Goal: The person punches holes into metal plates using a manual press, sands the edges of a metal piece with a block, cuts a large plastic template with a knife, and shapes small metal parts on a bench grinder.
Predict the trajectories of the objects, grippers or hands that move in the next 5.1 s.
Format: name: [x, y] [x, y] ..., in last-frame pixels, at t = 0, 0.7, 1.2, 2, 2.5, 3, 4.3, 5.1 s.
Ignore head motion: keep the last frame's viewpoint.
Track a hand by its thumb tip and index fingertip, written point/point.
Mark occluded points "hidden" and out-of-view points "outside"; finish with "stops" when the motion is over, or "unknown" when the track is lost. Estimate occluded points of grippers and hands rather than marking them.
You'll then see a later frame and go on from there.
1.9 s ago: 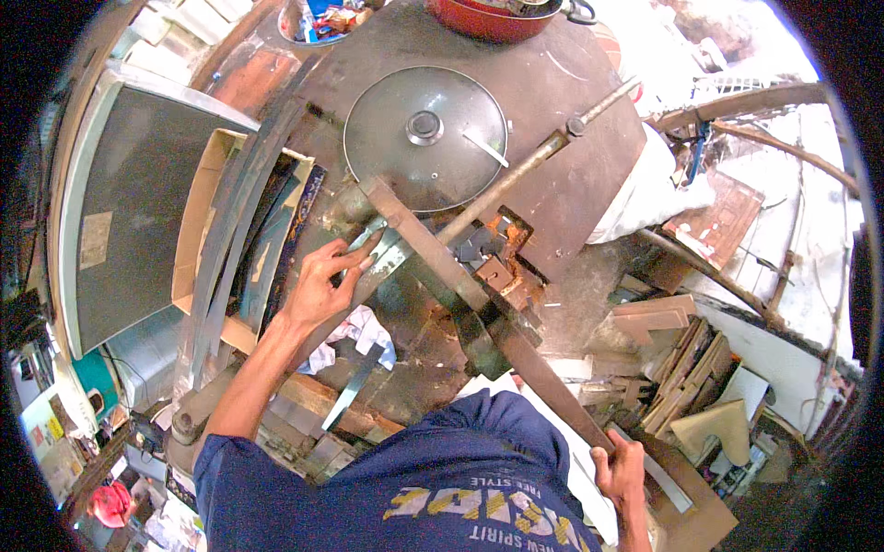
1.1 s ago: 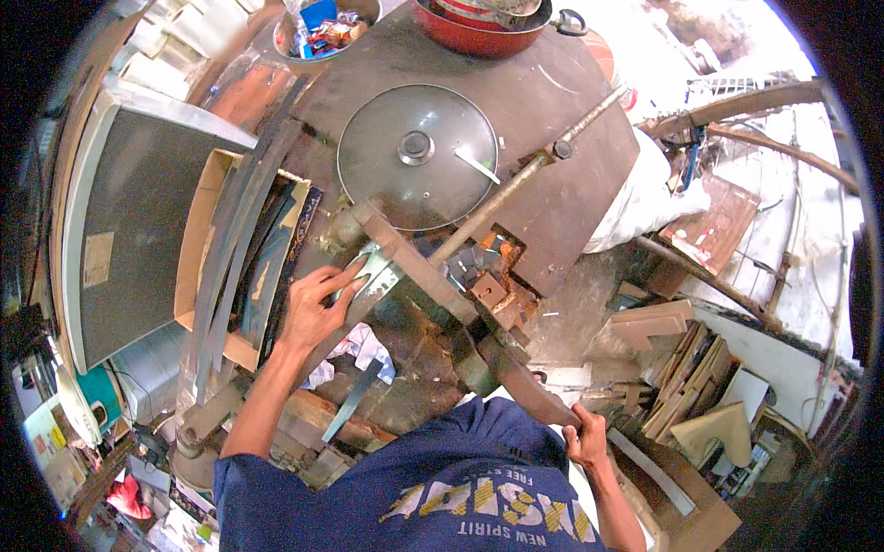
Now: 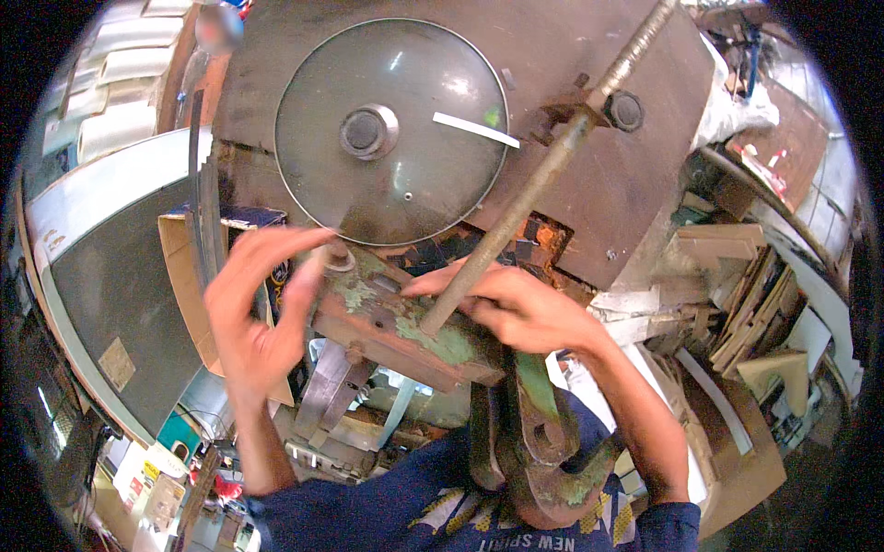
small dark steel rule piece: hidden [398, 263] [680, 541] outside outside [415, 551] outside outside
rusty metal press lever: [569, 490] [542, 484] [587, 440] hidden hidden hidden hidden hidden
left hand: [317, 264]/[317, 238] [395, 273]/[390, 250] [714, 551]/[774, 450] outside outside [389, 546]/[382, 543] [416, 526]/[415, 517] [368, 538]/[374, 527]
right hand: [475, 308]/[430, 285] [659, 468]/[651, 499] [626, 389]/[616, 402] outside outside outside/[415, 551] outside outside

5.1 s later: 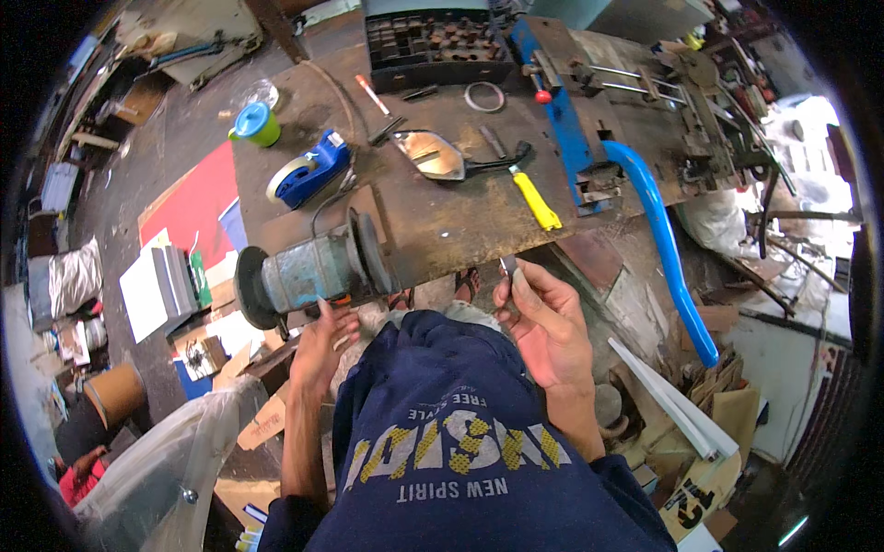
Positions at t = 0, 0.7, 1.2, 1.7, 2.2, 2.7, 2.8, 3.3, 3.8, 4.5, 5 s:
small dark steel rule piece: [508, 265] [407, 280] [399, 282] [396, 283] [405, 306] [433, 301] [443, 296] [437, 274] [403, 274] [397, 280] [398, 280]
left hand: [331, 307]/[350, 308] [298, 280]/[333, 284] [303, 280]/[330, 279] [302, 281]/[333, 282] [300, 280]/[332, 283] [299, 279]/[337, 288] stops
right hand: [519, 285]/[503, 263] [430, 287]/[416, 275] [417, 290]/[406, 277] [413, 300]/[401, 282] [424, 310]/[416, 292] [434, 317]/[419, 298] [440, 308]/[429, 287] [443, 279]/[441, 266] [419, 279]/[416, 268] [416, 290]/[410, 274] [412, 288]/[407, 276]

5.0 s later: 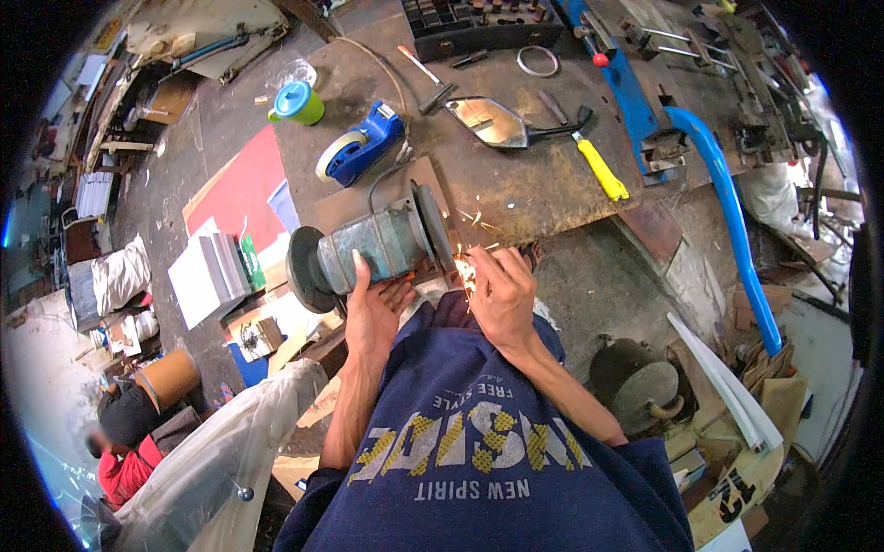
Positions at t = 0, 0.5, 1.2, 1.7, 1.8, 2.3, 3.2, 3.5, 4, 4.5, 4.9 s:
small dark steel rule piece: [464, 255] [512, 229] [734, 174] [627, 20] [624, 30] [614, 37] [613, 37] [614, 36] [615, 38] [611, 35] [664, 29]
blue bender lever: [732, 218] [732, 218] [732, 218] [706, 211] [702, 212] [699, 188] [685, 225] [685, 224] [683, 222] [686, 217] [697, 214]
left hand: [355, 259]/[397, 267] [470, 315]/[476, 307] [728, 187]/[731, 177] [611, 19]/[619, 14] [605, 24]/[616, 21] [592, 29]/[605, 28] [590, 30]/[606, 29] [592, 29]/[607, 29] [594, 31]/[608, 32] [592, 30]/[607, 30] [642, 24]/[660, 23]
right hand: [479, 264]/[474, 251] [528, 242]/[528, 217] [761, 229]/[777, 195] [722, 231]/[717, 248] [721, 232]/[714, 255] [740, 214]/[744, 255] [719, 263]/[724, 282] [718, 261]/[722, 280] [718, 260]/[720, 285] [720, 250]/[722, 277] [715, 229]/[718, 266]

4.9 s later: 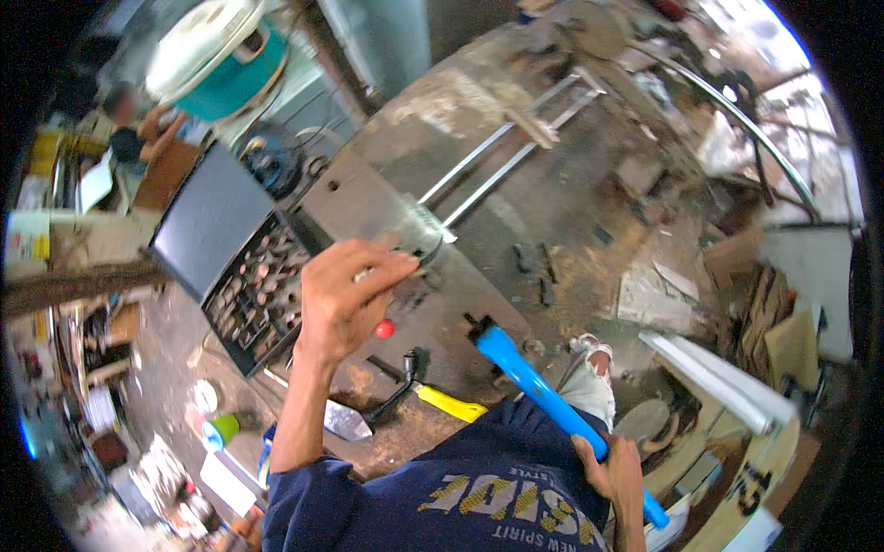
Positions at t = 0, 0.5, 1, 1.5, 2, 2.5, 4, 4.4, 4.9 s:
small dark steel rule piece: [427, 257] [663, 448] outside outside outside outside outside outside outside
left hand: [392, 282]/[412, 264] [682, 488]/[696, 485] outside/[629, 551] outside outside outside outside outside outside
right hand: [577, 440]/[599, 448] [678, 498]/[691, 463] outside outside outside outside outside outside outside

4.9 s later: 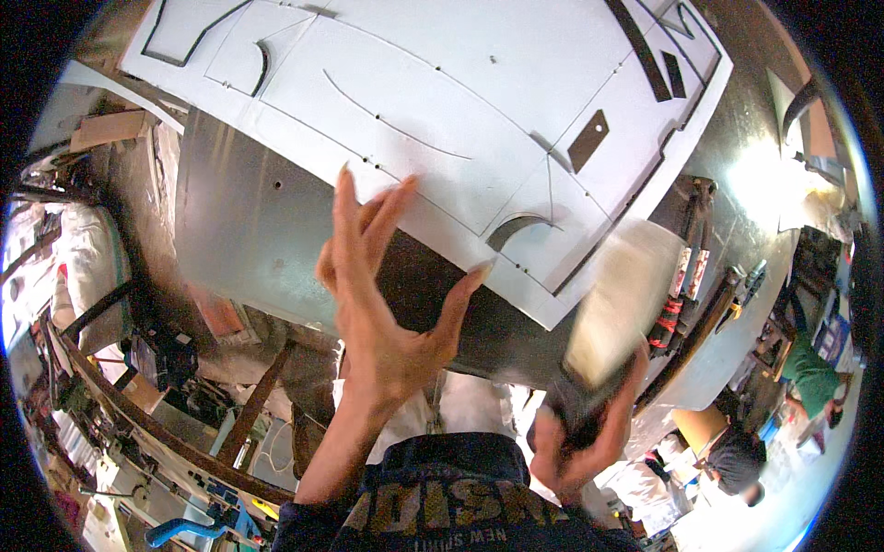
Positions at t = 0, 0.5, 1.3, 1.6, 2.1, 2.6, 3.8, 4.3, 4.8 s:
white die template board: [442, 103] [442, 103] [420, 84] [402, 118] [405, 119] [409, 109] [392, 115] [363, 115] [397, 120]
cream block mallet with black taped grip: [605, 338] [526, 314] [647, 396] [574, 362] [679, 442] [752, 522] [770, 432] [732, 365] [722, 335]
left hand: [466, 266]/[351, 170] [377, 267]/[300, 194] [166, 233]/[168, 210] [173, 301]/[176, 279] [173, 304]/[159, 279] [179, 288]/[162, 268] [171, 293]/[159, 272] [137, 284]/[134, 260] [392, 294]/[351, 236]
right hand: [540, 409]/[639, 347] [495, 374]/[589, 306] [576, 430]/[655, 405] [520, 408]/[602, 379] [658, 462]/[706, 447] [710, 406]/[746, 373] [776, 408]/[793, 325] [741, 320]/[745, 330] [675, 333]/[694, 333]

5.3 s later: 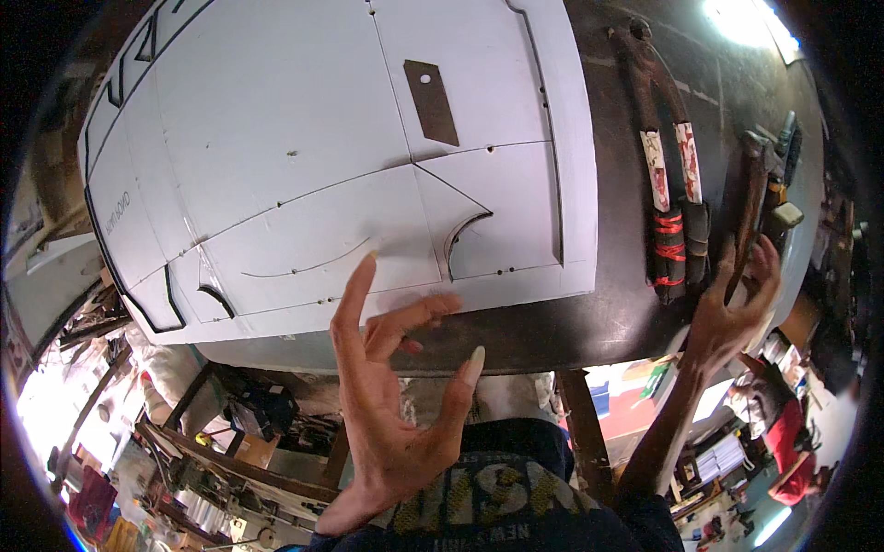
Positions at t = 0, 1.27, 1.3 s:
left hand: [473, 358]/[371, 265] outside outside
right hand: [738, 249]/[764, 245] [266, 415]/[258, 400] [274, 413]/[268, 398]

